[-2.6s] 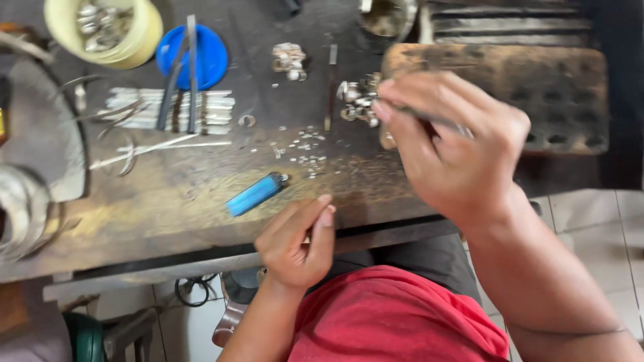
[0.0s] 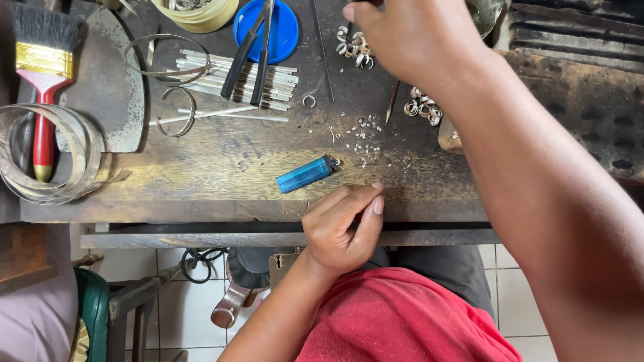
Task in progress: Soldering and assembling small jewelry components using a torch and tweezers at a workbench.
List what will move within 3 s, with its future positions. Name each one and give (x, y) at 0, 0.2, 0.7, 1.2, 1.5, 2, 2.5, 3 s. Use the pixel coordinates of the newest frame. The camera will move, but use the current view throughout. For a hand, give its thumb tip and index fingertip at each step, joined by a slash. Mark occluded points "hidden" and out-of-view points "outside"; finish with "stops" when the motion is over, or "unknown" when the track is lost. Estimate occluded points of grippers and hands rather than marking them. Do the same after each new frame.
metal tweezers: hidden hidden hidden hidden (462, 197) (456, 203) (453, 217) (451, 212)
open silver ring: (309, 101) (309, 101) (309, 101) (309, 101) (309, 101) (309, 101) (309, 101) (357, 55)
left hand: (378, 198)/(383, 190) (377, 198)/(383, 190) (378, 198)/(383, 190) (381, 199)/(385, 188) (382, 198)/(387, 187) (387, 177)/(392, 170) (321, 108)/(307, 91) (358, 58)/(363, 39)
right hand: (351, 10)/(382, 12) (344, 16)/(358, 15) unknown

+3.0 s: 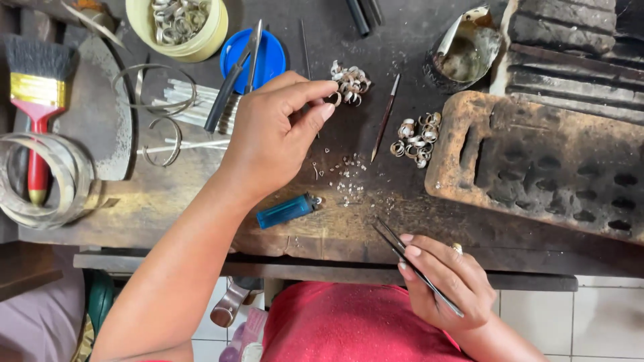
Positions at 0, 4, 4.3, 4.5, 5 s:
metal tweezers: (418, 268) (428, 186) (496, 270) (488, 278) (498, 259)
right hand: (407, 264)/(410, 254) (396, 178)/(395, 178) (468, 259)/(474, 252) (468, 273)/(475, 260) (480, 262)/(451, 242)

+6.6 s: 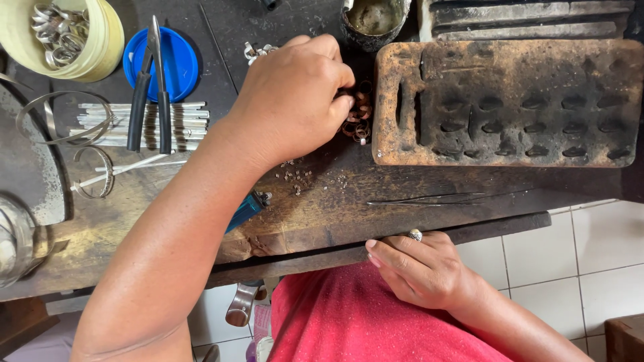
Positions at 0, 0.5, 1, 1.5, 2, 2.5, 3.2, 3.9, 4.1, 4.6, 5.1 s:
small gold-toned ring: hidden (352, 83) (328, 225) (330, 242) (330, 242) (330, 233) (325, 232) stops
left hand: (345, 98)/(347, 91) (339, 88)/(353, 80) (333, 227)/(332, 214) (332, 239)/(325, 228) (337, 243)/(330, 229) (329, 235)/(332, 228) (322, 232)/(325, 218) (328, 242)/(324, 232) (332, 244)/(327, 236) (332, 243)/(327, 236) (328, 242)/(322, 227)
right hand: (375, 254)/(373, 243) (375, 256)/(372, 246) (375, 265)/(365, 257) (371, 256)/(367, 256) (336, 241)/(331, 239) (340, 229)/(335, 227) (333, 229)/(330, 227) (334, 228)/(329, 225) (332, 229)/(327, 226) (332, 230)/(327, 222) (333, 231)/(330, 228)

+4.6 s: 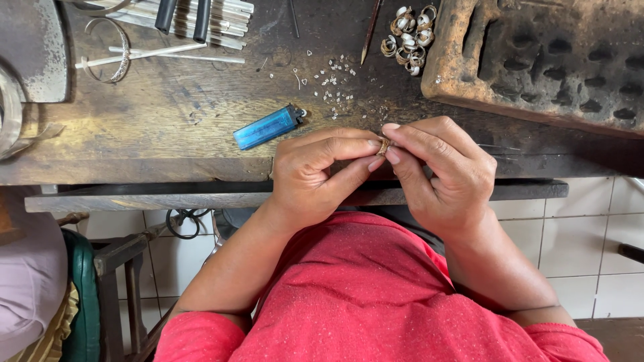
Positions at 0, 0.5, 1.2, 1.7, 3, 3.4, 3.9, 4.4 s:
thin brown-handled brush: (371, 23) (371, 23) (371, 23) (371, 23) outside outside outside outside
small gold-toned ring: (384, 146) (382, 146) (375, 145) (381, 153) (358, 137) (361, 137) (366, 140) (370, 140)
left hand: (383, 160)/(383, 149) (383, 155)/(384, 134) (374, 151)/(375, 140) (380, 159)/(385, 147) (352, 143)/(353, 135) (356, 139)/(356, 137) (364, 143)/(362, 137) (365, 142)/(364, 137)
right hand: (390, 142)/(386, 133) (392, 143)/(390, 139) (407, 148)/(403, 138) (399, 153)/(390, 151) (375, 48)/(372, 59) outside outside outside

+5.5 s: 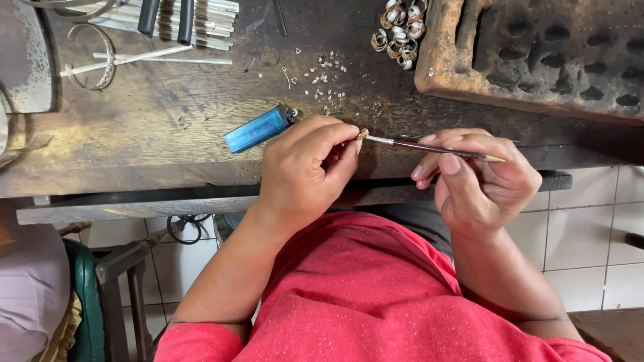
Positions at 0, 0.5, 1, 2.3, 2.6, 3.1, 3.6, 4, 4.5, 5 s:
metal tweezers: (465, 141) (465, 141) (465, 141) (465, 141) (465, 141) (465, 141) (493, 141) (489, 171) (491, 161) (454, 135)
thin brown-handled brush: (433, 149) (430, 146) (426, 149) hidden hidden outside stops
small gold-toned ring: (362, 134) (363, 133) (363, 132) (357, 143) (352, 147) (352, 147) (355, 147) (353, 141) (351, 133) (352, 128)
left hand: (354, 137)/(357, 132) (356, 138)/(358, 133) (356, 139)/(358, 134) (350, 144)/(351, 147) (348, 150)/(348, 147) (346, 148)/(346, 151) (348, 151)/(351, 152) (350, 145)/(348, 145) (344, 135)/(345, 133) (350, 129)/(346, 128)
right hand: (449, 154)/(449, 144) (445, 152)/(447, 142) (438, 156)/(442, 147) (413, 68)/(398, 57) (348, 2)/(344, 10) (462, 154)/(456, 132) (484, 163)/(463, 139) (460, 172)/(471, 159) (457, 154)/(466, 141) (430, 119)/(433, 114)

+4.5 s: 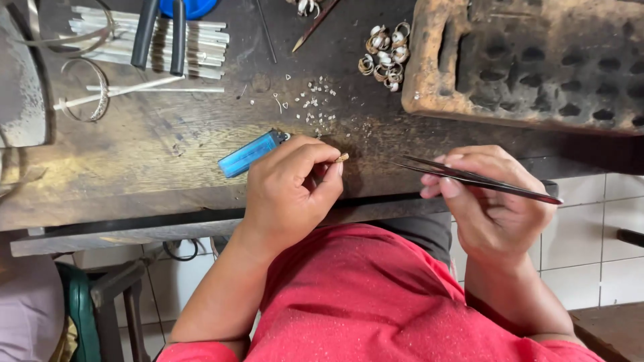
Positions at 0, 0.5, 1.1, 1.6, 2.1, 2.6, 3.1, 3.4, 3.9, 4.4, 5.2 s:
metal tweezers: (477, 180) (436, 150) (429, 152) (434, 166) (430, 175) (432, 156) (425, 155) (427, 155) (427, 155) (428, 157) (429, 177)
right hand: (444, 175)/(452, 164) (417, 143)/(419, 139) (410, 145)/(413, 141) (417, 161)/(418, 156) (408, 172)/(415, 168) (412, 146)/(416, 142) (408, 144)/(410, 141) (407, 146)/(412, 142) (407, 146)/(410, 141) (408, 146)/(412, 144) (408, 169)/(409, 167)

